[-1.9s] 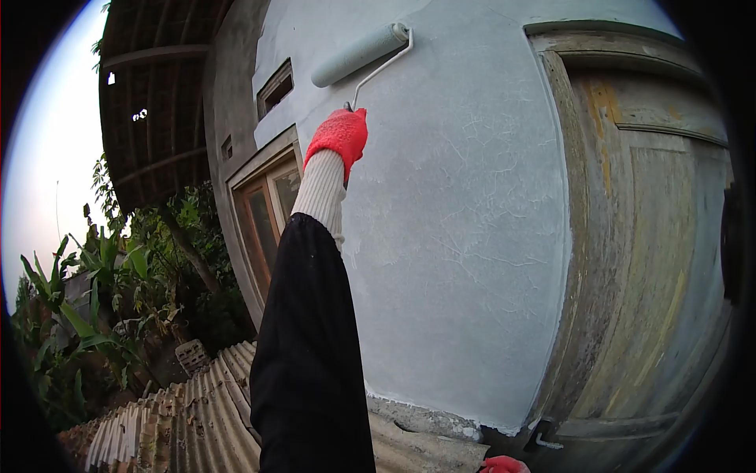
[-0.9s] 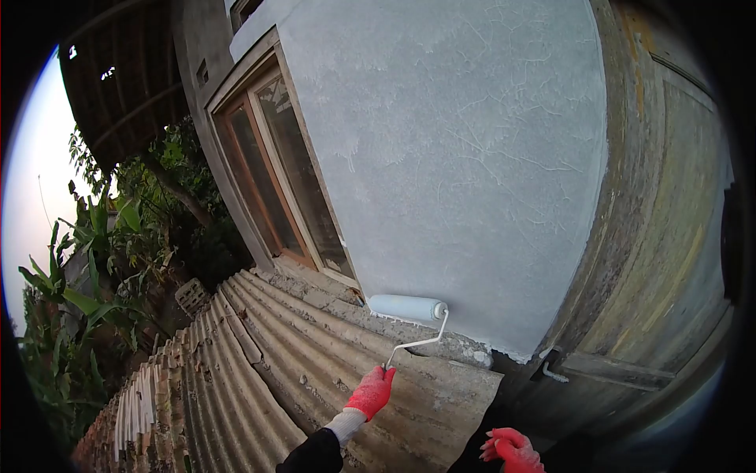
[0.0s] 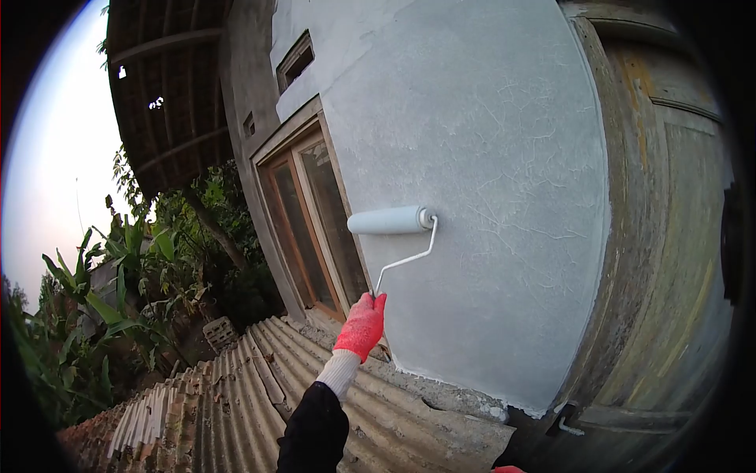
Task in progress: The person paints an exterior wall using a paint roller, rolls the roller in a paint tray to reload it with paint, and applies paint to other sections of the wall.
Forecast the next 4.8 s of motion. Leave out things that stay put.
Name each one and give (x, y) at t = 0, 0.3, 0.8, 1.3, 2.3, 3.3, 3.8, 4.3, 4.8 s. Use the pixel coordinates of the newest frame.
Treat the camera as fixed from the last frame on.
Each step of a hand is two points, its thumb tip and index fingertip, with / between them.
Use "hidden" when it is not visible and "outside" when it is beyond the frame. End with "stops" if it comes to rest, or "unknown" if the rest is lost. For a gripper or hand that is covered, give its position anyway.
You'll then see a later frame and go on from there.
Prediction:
paint roller: (386, 221) (358, 63) (375, 196) (411, 358) (367, 209) (361, 285) (387, 352) (403, 362) (384, 318)
left hand: (383, 294)/(374, 305) (360, 127)/(355, 142) (372, 283)/(365, 296) (396, 409)/(388, 416) (362, 278)/(355, 288) (360, 350)/(355, 360) (376, 398)/(369, 404) (384, 400)/(377, 405) (365, 363)/(358, 370)
right hand: outside/(495, 470) (501, 472)/(496, 465) outside outside (464, 458)/(461, 451) (465, 386)/(461, 362) (480, 416)/(477, 400) (489, 426)/(486, 412) (492, 435)/(488, 422)

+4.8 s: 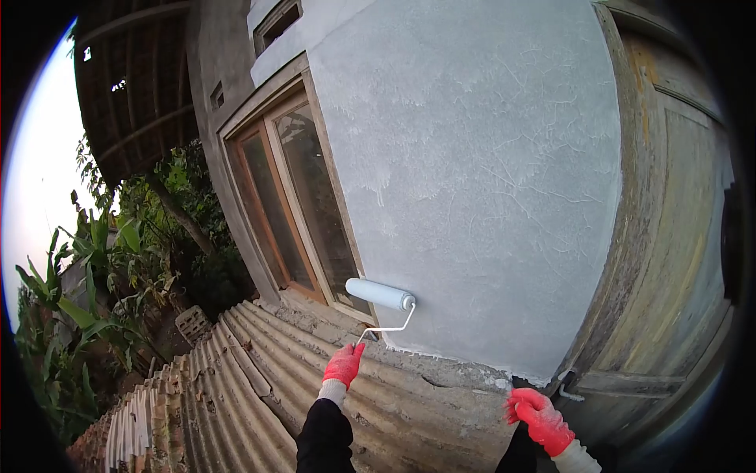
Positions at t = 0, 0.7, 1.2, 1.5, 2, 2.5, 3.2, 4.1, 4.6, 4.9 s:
paint roller: (378, 293) (330, 70) (339, 12) (524, 150) (668, 248) hidden hidden hidden hidden hidden
left hand: (362, 345)/(353, 352) (318, 130)/(309, 149) (383, 130)/(380, 148) (577, 311)/(565, 309) (663, 390)/(657, 384) unknown
right hand: (519, 407)/(512, 395) (534, 394)/(524, 387) (534, 395)/(536, 372) (551, 382)/(578, 346) (612, 411)/(629, 390) (656, 435)/(663, 421) unknown

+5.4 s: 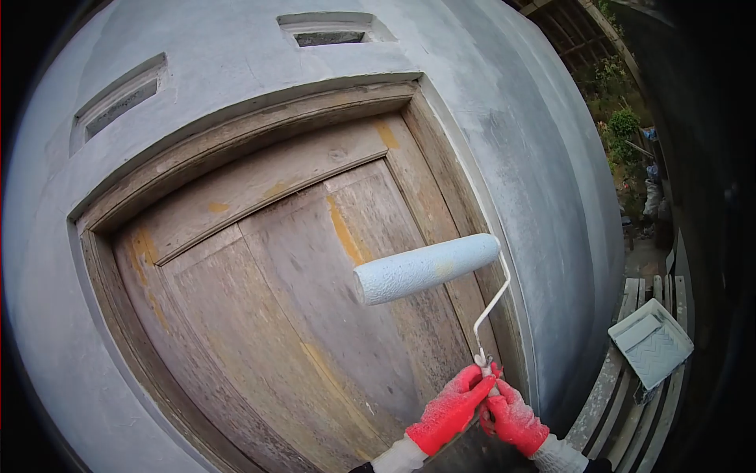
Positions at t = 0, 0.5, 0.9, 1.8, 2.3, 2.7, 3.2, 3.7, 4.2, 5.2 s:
paint roller: (426, 268) (411, 156) (389, 85) (391, 113) (394, 104) (379, 86) (325, 82) (261, 96) (225, 124) (164, 202)
left hand: (491, 376)/(497, 372) (478, 271)/(480, 260) (456, 144)/(455, 142) (432, 79)/(448, 91) (431, 62)/(450, 68) (403, 37)/(421, 46) (350, 34)/(365, 38) (282, 39)/(296, 41) (221, 57)/(231, 58) (112, 145)/(108, 158)
right hand: (488, 395)/(478, 396) (475, 277)/(466, 286) (450, 162)/(448, 166) (446, 105)/(448, 120) (449, 90)/(458, 117) (421, 64)/(429, 86) (354, 47)/(365, 64) (282, 59)/(295, 65) (215, 90)/(244, 95) (90, 219)/(107, 233)

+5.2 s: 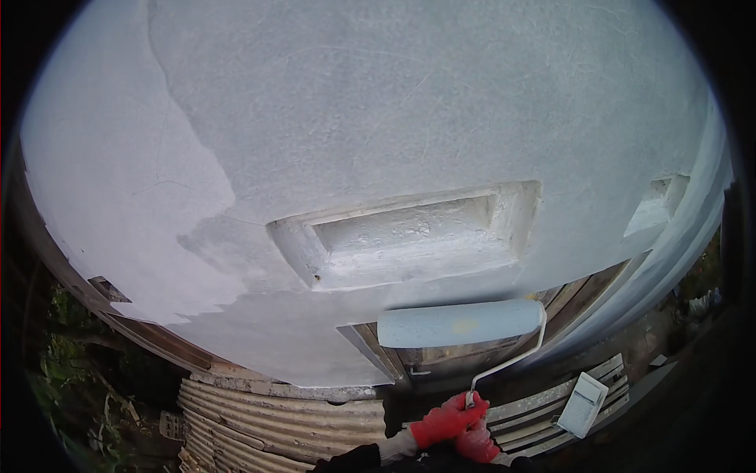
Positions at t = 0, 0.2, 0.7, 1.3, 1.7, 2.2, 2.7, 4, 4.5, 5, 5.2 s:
paint roller: (461, 323) (453, 302) (406, 324) (377, 328) (373, 316) (558, 287) (589, 272) hidden (657, 335) (637, 403) (625, 414)
left hand: (485, 408)/(481, 410) (480, 384)/(474, 391) (444, 397)/(444, 397) (423, 394)/(422, 403) (454, 374)/(459, 372) (585, 377)/(584, 384) (621, 362)/(615, 365) unknown
right hand: (458, 410)/(455, 398) (457, 389)/(450, 377) (411, 404)/(410, 389) (396, 410)/(394, 392) (445, 389)/(448, 362) (544, 392)/(549, 381) (586, 378)/(588, 361) unknown

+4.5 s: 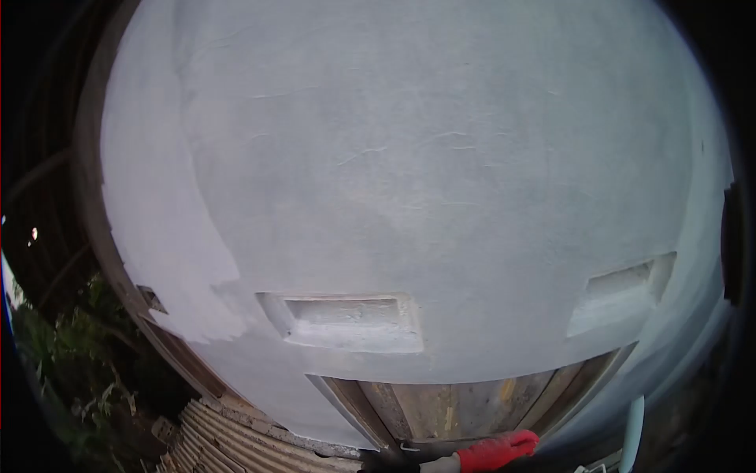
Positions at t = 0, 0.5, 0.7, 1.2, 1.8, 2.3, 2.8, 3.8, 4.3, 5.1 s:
paint roller: (633, 433) outside outside outside outside outside outside outside outside outside
left hand: (531, 448)/(537, 442) (543, 468)/(544, 469) (565, 464)/(562, 466) (598, 470)/(596, 470) outside outside stops
right hand: (569, 469)/(563, 468) outside outside outside outside outside outside outside outside outside

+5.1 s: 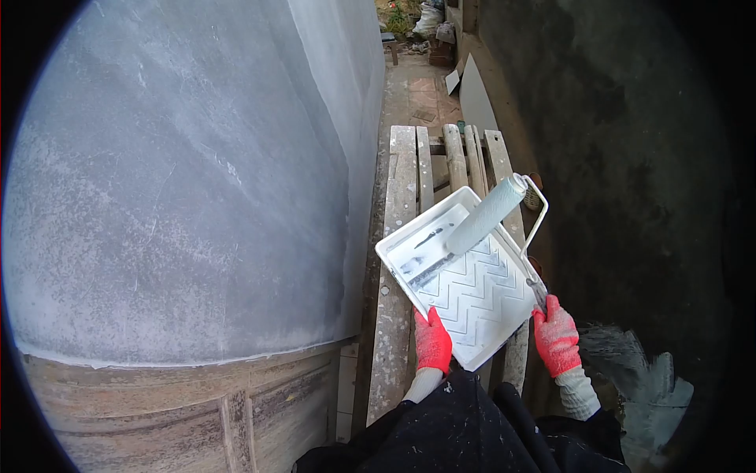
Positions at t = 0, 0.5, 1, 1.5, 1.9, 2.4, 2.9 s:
paint roller: (486, 216) (447, 216) (446, 259) (440, 253) (430, 238) (452, 214) (494, 217)
right hand: (536, 312)/(547, 300) (502, 311)/(510, 297) (503, 332)/(503, 340) (504, 317)/(506, 330) (483, 309)/(485, 320) (502, 297)/(512, 295) (534, 310)/(545, 302)

